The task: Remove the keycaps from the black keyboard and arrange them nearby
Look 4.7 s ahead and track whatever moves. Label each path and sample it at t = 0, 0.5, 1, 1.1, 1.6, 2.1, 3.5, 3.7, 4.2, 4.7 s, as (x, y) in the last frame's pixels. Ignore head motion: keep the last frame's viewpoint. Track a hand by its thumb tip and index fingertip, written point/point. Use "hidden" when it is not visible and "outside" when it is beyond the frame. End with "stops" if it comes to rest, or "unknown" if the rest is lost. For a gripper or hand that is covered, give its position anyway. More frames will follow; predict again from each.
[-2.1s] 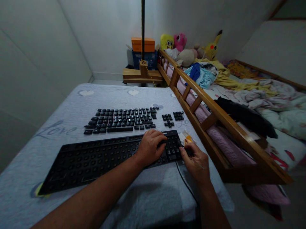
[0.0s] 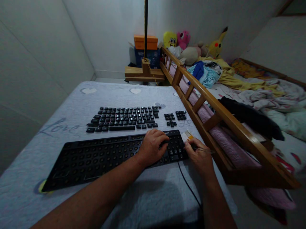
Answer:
wire keycap puller with black handle: (194, 147) (196, 145) (195, 144) (196, 144) (198, 143) (189, 154) (196, 151) (190, 153) (196, 136) (195, 121)
long black keycap: (183, 144) (183, 144) (183, 144) (183, 144) (183, 144) hidden hidden (180, 144) (185, 130) (189, 115)
left hand: (166, 144)/(170, 141) (167, 143)/(170, 142) (167, 144)/(170, 142) (167, 143)/(170, 142) (167, 143)/(169, 141) (170, 145)/(175, 137) (172, 150)/(173, 146) (172, 149)/(173, 146) (171, 148)/(173, 136) (169, 149)/(174, 139)
right hand: (187, 142)/(186, 148) (187, 140)/(187, 146) (187, 140)/(187, 147) (187, 139)/(188, 147) (188, 139)/(189, 144) (181, 150)/(181, 153) (194, 151)/(187, 153) (181, 152)/(178, 145) (187, 134)/(187, 134) (190, 118)/(190, 119)

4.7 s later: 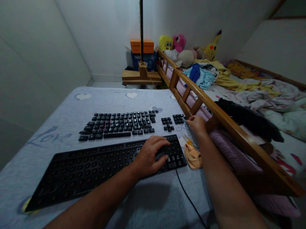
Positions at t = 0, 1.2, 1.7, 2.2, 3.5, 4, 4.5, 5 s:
wire keycap puller with black handle: (193, 124) (192, 123) (197, 119) (186, 154) (186, 158) (181, 160) (180, 161) (180, 158)
left hand: (166, 156)/(171, 146) (166, 158)/(171, 147) (164, 152)/(170, 146) stops
right hand: (188, 121)/(188, 122) (187, 119)/(186, 121) (197, 114)/(190, 116) (186, 148)/(183, 152) (177, 163)/(177, 156) (173, 163)/(171, 160) stops

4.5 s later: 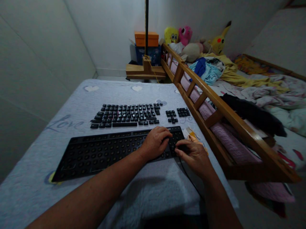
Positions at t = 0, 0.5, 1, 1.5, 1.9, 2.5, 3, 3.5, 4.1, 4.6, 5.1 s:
wire keycap puller with black handle: (184, 148) (184, 146) (182, 149) (181, 142) (179, 137) (183, 134) (182, 136) (184, 135) (186, 134) (181, 133) (191, 123)
small black keycap: hidden hidden hidden (173, 147) (173, 146) (173, 140) (171, 138) (172, 137) (172, 134) (171, 133) (183, 120)
left hand: (167, 139)/(173, 138) (168, 139)/(173, 138) (168, 140)/(172, 138) (167, 140)/(172, 139) (168, 141)/(173, 141) (173, 145)/(173, 139) (170, 142)/(171, 140) (170, 141)/(170, 139) (169, 138)/(170, 135) (169, 136)/(169, 132) (166, 136)/(170, 131)
right hand: (176, 149)/(175, 147) (177, 148)/(175, 146) (176, 151)/(173, 149) (175, 146)/(174, 145) (175, 144)/(174, 142) (176, 139)/(176, 137) (175, 138)/(174, 138) (177, 137)/(176, 137) (182, 134)/(177, 137) (176, 133)/(174, 132) (185, 121)/(181, 118)

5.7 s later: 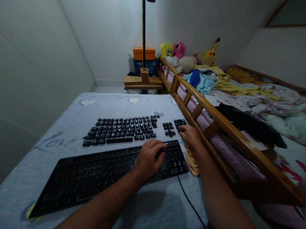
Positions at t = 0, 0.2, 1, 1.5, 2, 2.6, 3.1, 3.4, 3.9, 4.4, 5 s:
wire keycap puller with black handle: (188, 136) (188, 136) (188, 136) (195, 137) (189, 163) (189, 169) (189, 172) (189, 168) (186, 163) (184, 161) (181, 152)
left hand: (163, 152)/(167, 148) (163, 153)/(167, 148) (163, 152)/(167, 149) (163, 155)/(168, 152) (165, 156)/(169, 155) stops
right hand: (180, 133)/(177, 130) (180, 133)/(177, 131) (180, 133)/(178, 130) (199, 129)/(189, 136) (181, 162)/(180, 164) (181, 165)/(177, 170) (182, 168)/(177, 172) (183, 166)/(181, 170) (180, 166)/(178, 165) (179, 165)/(178, 164) (178, 161)/(176, 159)

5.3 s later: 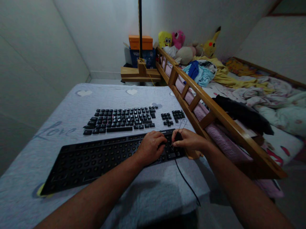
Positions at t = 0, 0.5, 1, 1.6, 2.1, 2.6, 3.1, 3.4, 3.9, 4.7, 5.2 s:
wire keycap puller with black handle: (178, 136) (179, 137) (178, 139) (179, 140) (180, 141) (179, 143) (176, 141) (176, 140) (190, 123) (188, 124) (187, 125)
small black keycap: (172, 146) (169, 143) (168, 143) (167, 143) (168, 143) (164, 144) (167, 141) (166, 140) (183, 121) (181, 121) (180, 121)
left hand: (163, 145)/(167, 144) (169, 149)/(168, 143) (166, 146)/(167, 144) (167, 147)/(168, 138) (166, 147)/(167, 142) (165, 147)/(166, 144) (166, 144)/(168, 141) stops
right hand: (174, 146)/(173, 142) (173, 142)/(172, 140) (172, 143)/(171, 143) (172, 143)/(170, 142) (172, 144)/(169, 142) (169, 145)/(168, 143) (172, 143)/(168, 141) (167, 141)/(168, 142) (183, 119)/(184, 121) (182, 122)/(180, 120) (180, 121)/(178, 120)

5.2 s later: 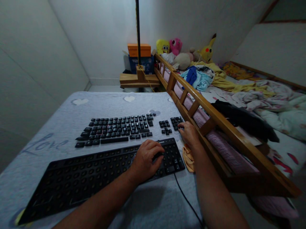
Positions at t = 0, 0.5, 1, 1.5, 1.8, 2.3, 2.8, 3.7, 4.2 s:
wire keycap puller with black handle: (187, 132) (187, 133) (187, 132) (201, 137) (195, 157) (190, 163) (190, 162) (188, 157) (185, 160)
right hand: (179, 129)/(177, 127) (181, 129)/(178, 127) (180, 129)/(179, 126) (204, 129)/(194, 133) (185, 154)/(184, 158) (180, 161)/(178, 165) (180, 159)/(177, 163) (179, 156)/(180, 164) (180, 164)/(177, 161)

